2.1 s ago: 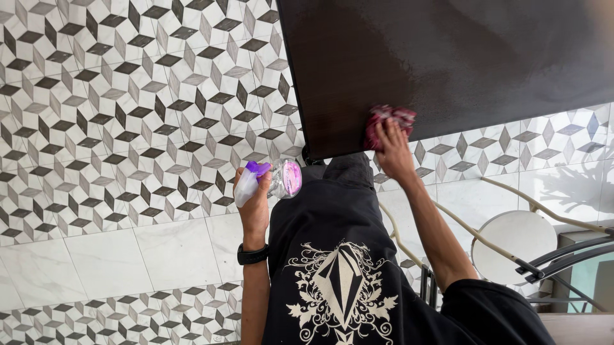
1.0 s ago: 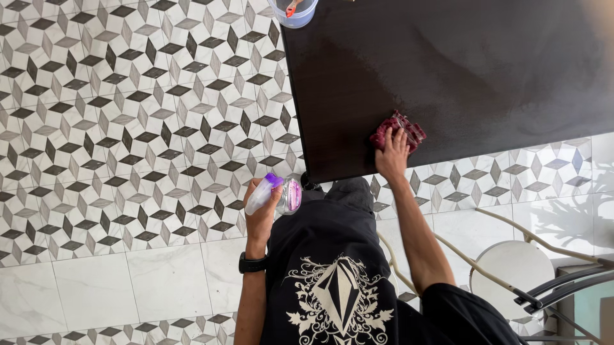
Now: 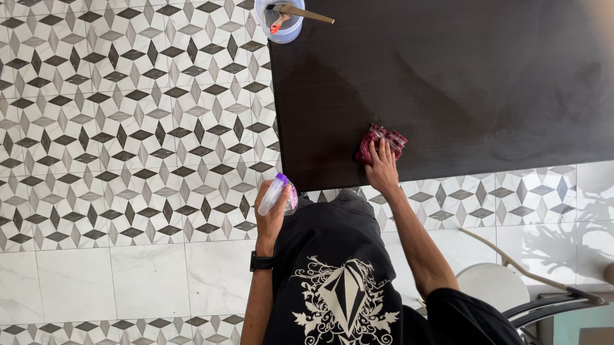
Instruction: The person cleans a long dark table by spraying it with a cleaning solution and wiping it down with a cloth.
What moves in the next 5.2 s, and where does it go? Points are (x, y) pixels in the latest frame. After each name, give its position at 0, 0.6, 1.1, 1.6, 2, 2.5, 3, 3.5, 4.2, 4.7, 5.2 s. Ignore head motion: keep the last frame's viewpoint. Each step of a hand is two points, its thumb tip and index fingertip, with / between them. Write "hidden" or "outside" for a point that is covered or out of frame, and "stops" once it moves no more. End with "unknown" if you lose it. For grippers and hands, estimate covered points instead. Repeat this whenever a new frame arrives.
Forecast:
clear spray bottle with purple nozzle: (280, 194) (274, 184) (274, 180) (265, 172) (266, 160) (269, 161) (285, 163) (285, 169) (301, 176) (295, 178) (289, 173)
dark red patterned cloth: (381, 144) (337, 159) (339, 111) (358, 156) (366, 120) (361, 176) (327, 158) (397, 161) (362, 167) (368, 100) (347, 165)
left hand: (288, 186)/(285, 184) (281, 176)/(278, 174) (281, 170)/(277, 170) (275, 162)/(270, 161) (280, 154)/(275, 151) (282, 158)/(278, 153) (297, 161)/(293, 154) (297, 164)/(291, 159) (313, 170)/(307, 165) (304, 170)/(296, 168) (298, 165)/(288, 158)
right hand: (367, 167)/(372, 141) (343, 182)/(330, 161) (332, 138)/(328, 113) (361, 180)/(347, 157) (348, 142)/(358, 116) (354, 199)/(352, 172) (319, 181)/(319, 156) (382, 180)/(386, 155) (362, 191)/(354, 167) (352, 125)/(358, 98) (354, 187)/(339, 166)

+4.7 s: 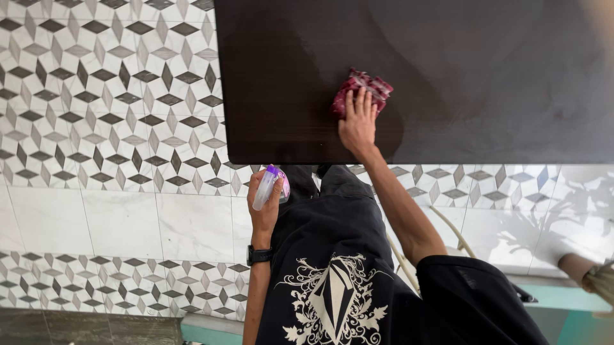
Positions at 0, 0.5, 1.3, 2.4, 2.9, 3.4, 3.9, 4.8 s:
clear spray bottle with purple nozzle: (272, 186) (265, 180) (231, 152) (225, 141) (230, 155) (218, 139) (219, 140) (212, 142)
dark red patterned cloth: (362, 95) (333, 165) (290, 103) (259, 101) (322, 91) (253, 96) (317, 59) (284, 60)
left hand: (281, 179)/(274, 173) (275, 172)/(266, 163) (245, 146)/(240, 135) (233, 133)/(234, 128) (231, 141)/(233, 137) (220, 128)/(219, 125) (221, 126)/(223, 123) (214, 128)/(216, 127)
right hand: (342, 122)/(350, 92) (338, 189)/(324, 166) (281, 134)/(280, 104) (257, 133)/(249, 104) (309, 122)/(309, 91) (252, 126)/(241, 99) (305, 87)/(306, 58) (279, 92)/(272, 63)

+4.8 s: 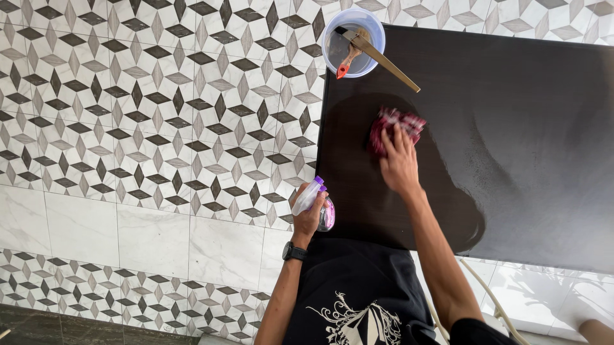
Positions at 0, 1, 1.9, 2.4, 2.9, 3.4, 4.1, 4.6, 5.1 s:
clear spray bottle with purple nozzle: (318, 204) (318, 207) (328, 187) (346, 121) (327, 131) (309, 121) (306, 121) stops
dark red patterned cloth: (396, 130) (346, 124) (380, 71) (415, 105) (410, 7) (365, 78) (357, 58) (349, 61) (309, 75)
left hand: (324, 191)/(323, 189) (323, 196)/(321, 192) (330, 171)/(325, 162) (359, 110)/(349, 108) (331, 115)/(320, 113) (311, 105)/(302, 101) (307, 108)/(299, 102) stops
right hand: (383, 158)/(383, 130) (338, 150)/(336, 122) (375, 105)/(368, 74) (411, 134)/(403, 107) (401, 39)/(397, 10) (372, 105)/(358, 82) (352, 92)/(343, 59) (336, 91)/(334, 58) (308, 100)/(298, 77)

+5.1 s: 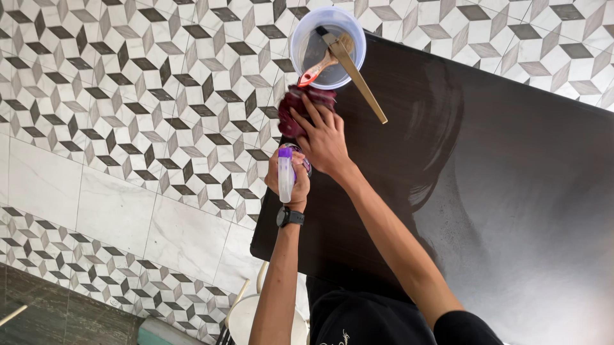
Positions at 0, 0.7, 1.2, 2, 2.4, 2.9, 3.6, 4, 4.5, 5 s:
clear spray bottle with purple nozzle: (290, 169) (293, 169) (300, 171) (307, 174) (305, 174) (303, 176) (306, 175) (313, 177) (325, 172) (331, 172)
dark red patterned cloth: (306, 110) (427, 72) (380, 220) (470, 129) (411, 241) (469, 80) (376, 199) (477, 87) (379, 208) (441, 218)
left hand: (293, 155)/(286, 146) (294, 158)/(295, 160) (303, 162)/(304, 164) (309, 164)/(313, 166) (308, 164)/(312, 167) (306, 167)/(311, 171) (309, 166)/(314, 167) (316, 170)/(319, 170) (331, 163)/(331, 165) (343, 166)/(341, 161)
right hand: (301, 138)/(293, 110) (403, 102)/(412, 70) (375, 249)/(367, 218) (443, 156)/(458, 125) (399, 266)/(397, 239) (450, 117)/(454, 83) (374, 228)/(370, 200) (449, 113)/(468, 80) (362, 231)/(375, 204) (408, 229)/(435, 213)

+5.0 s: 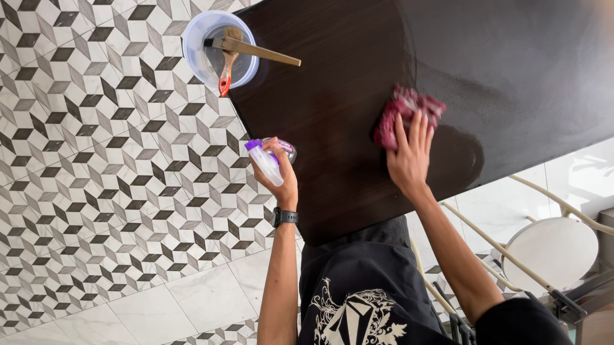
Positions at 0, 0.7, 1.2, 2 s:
clear spray bottle with purple nozzle: (271, 158) (270, 198) (279, 210) (294, 209)
dark red patterned cloth: (408, 116) (333, 202) (420, 65) (342, 178)
left hand: (276, 147)/(270, 144) (270, 190)/(249, 185) (282, 201)/(269, 190) (299, 200)/(287, 191)
right hand: (391, 147)/(397, 116) (343, 226)/(327, 202) (400, 100)/(412, 68) (348, 202)/(333, 177)

